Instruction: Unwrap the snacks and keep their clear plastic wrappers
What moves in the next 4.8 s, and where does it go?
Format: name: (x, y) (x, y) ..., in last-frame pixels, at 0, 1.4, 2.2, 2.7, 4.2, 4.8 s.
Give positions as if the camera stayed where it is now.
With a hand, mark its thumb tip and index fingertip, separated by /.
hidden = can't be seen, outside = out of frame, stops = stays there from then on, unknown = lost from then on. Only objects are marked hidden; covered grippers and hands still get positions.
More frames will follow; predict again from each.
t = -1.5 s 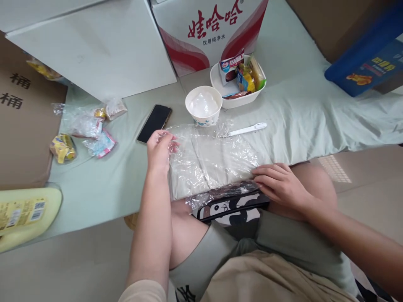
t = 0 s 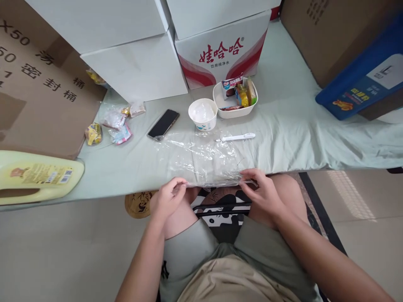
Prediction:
clear plastic wrapper sheet: (205, 161) (221, 168) (221, 174) (226, 171) (216, 166) (217, 168)
left hand: (185, 186)/(187, 185) (190, 171)/(185, 168) (188, 173)/(186, 174) (195, 167)/(193, 156) (206, 157)/(205, 153) (206, 160)/(202, 153)
right hand: (242, 183)/(242, 176) (258, 166)/(255, 171) (251, 179)/(256, 173) (246, 180)/(262, 166) (223, 154)/(221, 150) (223, 157)/(226, 141)

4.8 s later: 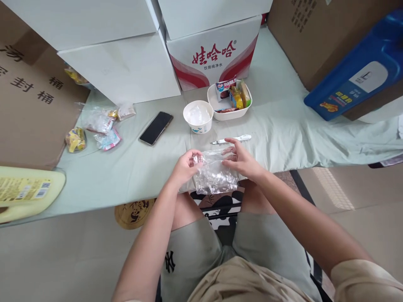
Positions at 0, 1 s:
right hand: (222, 160)/(223, 143) (238, 153)/(232, 160)

